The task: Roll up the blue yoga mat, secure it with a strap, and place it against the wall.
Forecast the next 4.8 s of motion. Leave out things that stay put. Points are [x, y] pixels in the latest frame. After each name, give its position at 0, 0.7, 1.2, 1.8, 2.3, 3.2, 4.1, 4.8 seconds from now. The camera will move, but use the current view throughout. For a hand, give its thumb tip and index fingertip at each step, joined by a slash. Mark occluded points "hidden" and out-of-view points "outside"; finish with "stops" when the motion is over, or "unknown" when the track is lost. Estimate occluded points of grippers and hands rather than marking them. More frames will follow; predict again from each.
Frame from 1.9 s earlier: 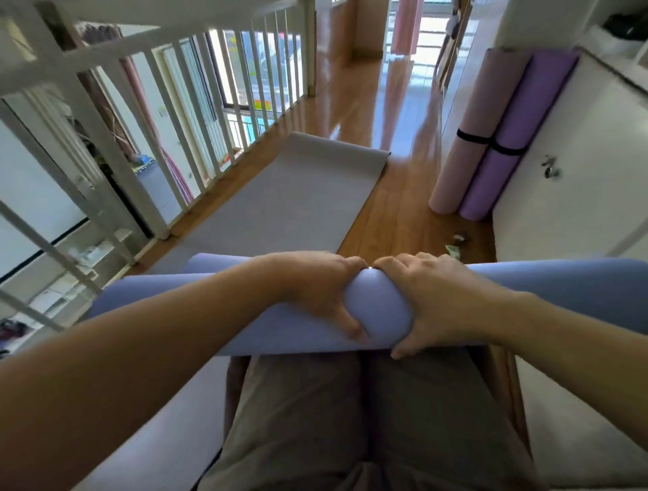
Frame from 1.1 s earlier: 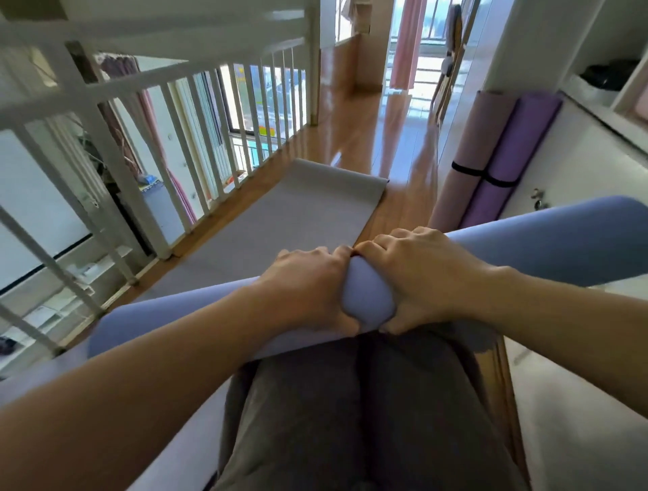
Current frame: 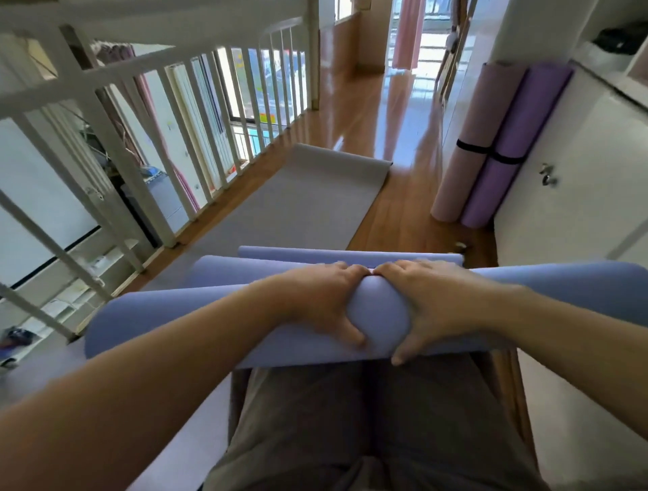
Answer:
blue yoga mat: [370, 312] [370, 282] [375, 294] [373, 297] [370, 286] [371, 280] [376, 287] [372, 280]
left hand: [372, 338]/[376, 272] [363, 311]/[365, 244] [367, 313]/[366, 247] [378, 337]/[376, 266] [362, 317]/[360, 248] [372, 305]/[365, 236] [380, 321]/[366, 252] [365, 326]/[368, 245]
right hand: [388, 365]/[363, 279] [377, 317]/[360, 249] [393, 325]/[360, 267] [386, 347]/[360, 275] [380, 322]/[357, 256] [382, 318]/[352, 247] [377, 342]/[367, 258] [381, 325]/[368, 251]

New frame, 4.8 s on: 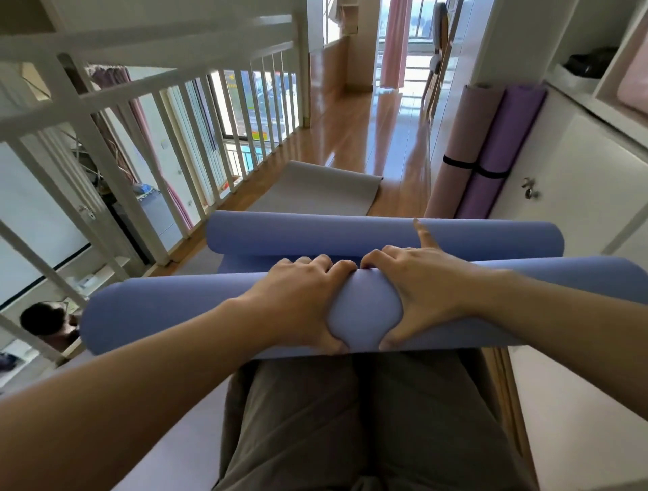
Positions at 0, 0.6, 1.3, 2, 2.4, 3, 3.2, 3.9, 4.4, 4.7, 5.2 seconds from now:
blue yoga mat: [364, 296] [373, 296] [418, 284] [427, 258] [426, 276] [426, 266] [421, 263] [421, 277] [420, 271] [425, 268] [418, 271]
left hand: [358, 341]/[360, 262] [352, 344]/[364, 267] [394, 317]/[412, 250] [401, 311]/[415, 243] [394, 321]/[414, 259] [406, 310]/[419, 242] [402, 306]/[412, 245] [398, 304]/[422, 246] [412, 277]/[436, 233] [416, 301]/[433, 231] [405, 301]/[429, 234]
right hand: [374, 339]/[359, 267] [390, 254]/[389, 225] [439, 212]/[441, 193] [463, 159]/[453, 160] [455, 200]/[446, 180] [448, 213]/[442, 180] [458, 194]/[442, 180] [458, 209]/[439, 199] [456, 205]/[437, 205] [466, 195]/[451, 201] [454, 196]/[436, 197]

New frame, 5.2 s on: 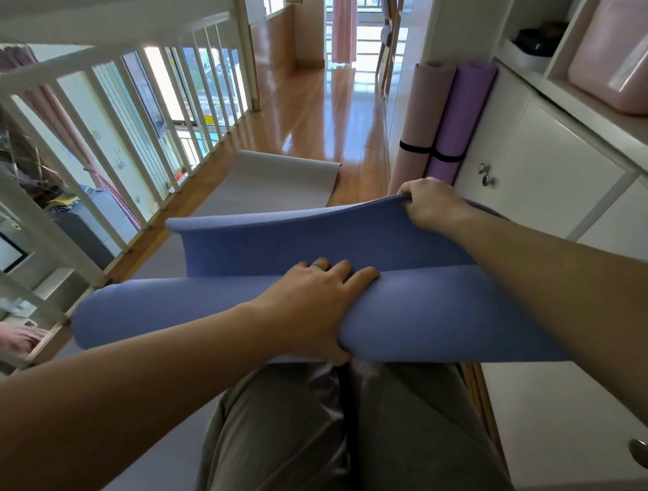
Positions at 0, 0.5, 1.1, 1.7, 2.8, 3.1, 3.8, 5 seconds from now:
blue yoga mat: [377, 299] [378, 298] [379, 287] [369, 293] [376, 285] [378, 280] [376, 182] [364, 198]
left hand: [363, 349]/[384, 265] [356, 341]/[380, 260] [364, 334]/[371, 248] [351, 323]/[366, 243] [355, 298]/[352, 244] [379, 313]/[387, 226] [379, 221]/[352, 182] [336, 217]/[331, 198]
right hand: [411, 203]/[392, 204] [400, 202]/[396, 204] [399, 206]/[393, 207] [387, 229]/[383, 237] [377, 309]/[372, 250] [373, 305]/[371, 243] [459, 128]/[425, 153] [401, 168]/[397, 182]

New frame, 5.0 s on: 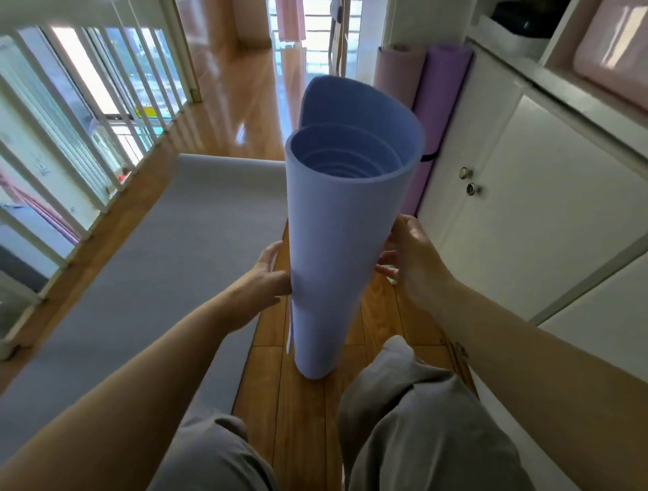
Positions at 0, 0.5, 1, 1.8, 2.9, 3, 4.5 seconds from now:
blue yoga mat: [334, 248] [325, 284] [337, 313] [326, 349] [300, 305] [301, 302] [322, 251]
left hand: [298, 278]/[289, 246] [248, 228]/[277, 283] [292, 250]/[297, 236] [310, 269]/[292, 293] [297, 263]/[294, 264] [300, 254]/[298, 259] [308, 151]/[317, 179]
right hand: [382, 209]/[377, 221] [417, 182]/[358, 223] [400, 187]/[355, 219] [347, 278]/[356, 267] [296, 249]/[315, 234] [299, 243]/[315, 230] [314, 181]/[320, 152]

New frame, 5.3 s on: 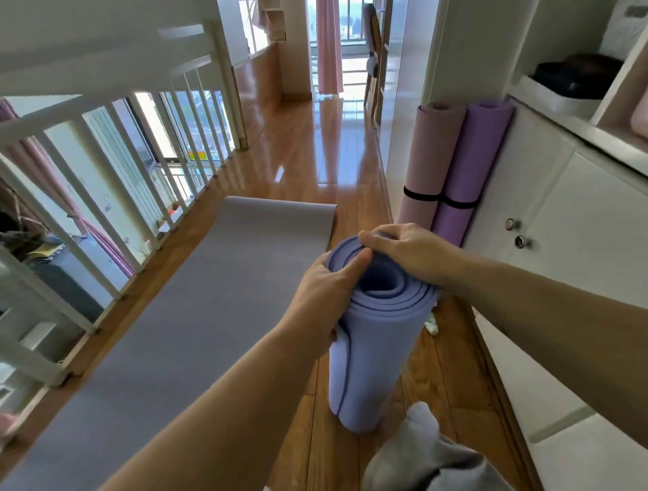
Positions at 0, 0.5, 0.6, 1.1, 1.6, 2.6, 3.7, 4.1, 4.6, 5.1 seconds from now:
blue yoga mat: [375, 334] [380, 341] [383, 346] [388, 352] [404, 354] [392, 356] [381, 356] [375, 351] [383, 346] [378, 342]
left hand: [368, 248]/[360, 250] [360, 238]/[362, 253] [367, 241]/[366, 255] [368, 243]/[358, 253] [399, 249]/[387, 258] [369, 253]/[368, 262] [358, 250]/[352, 263] [348, 246]/[341, 257] [364, 249]/[371, 266] [361, 250]/[355, 253]
right hand: [357, 234]/[359, 247] [393, 253]/[389, 246] [394, 256]/[392, 249] [398, 261]/[404, 257] [418, 252]/[417, 248] [392, 289]/[418, 298] [382, 268]/[375, 261] [354, 266]/[360, 263] [377, 269]/[386, 273] [422, 223]/[418, 202]

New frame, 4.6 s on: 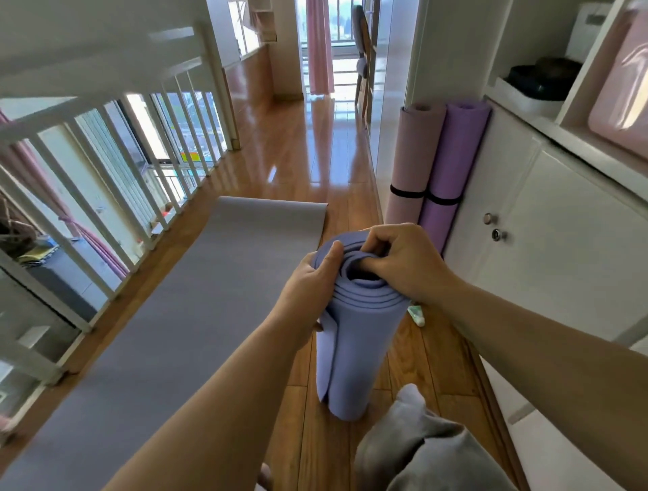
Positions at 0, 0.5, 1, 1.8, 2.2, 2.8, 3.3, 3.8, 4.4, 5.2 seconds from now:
blue yoga mat: [359, 326] [356, 323] [362, 327] [364, 327] [369, 331] [369, 331] [371, 331] [358, 328] [362, 322] [361, 268]
left hand: [341, 238]/[347, 254] [339, 240]/[335, 243] [344, 239]/[338, 246] [350, 238]/[343, 243] [360, 240]/[354, 245] [357, 244]/[351, 249] [364, 244]/[354, 247] [343, 242]/[337, 249] [349, 234]/[342, 240] [350, 267]/[337, 223]
right hand: [354, 257]/[362, 261] [393, 214]/[389, 196] [366, 245]/[369, 235] [371, 248]/[379, 239] [400, 252]/[406, 249] [385, 258]/[402, 255] [398, 268]/[397, 259] [371, 244]/[384, 261] [369, 246]/[387, 217] [363, 268]/[367, 223]

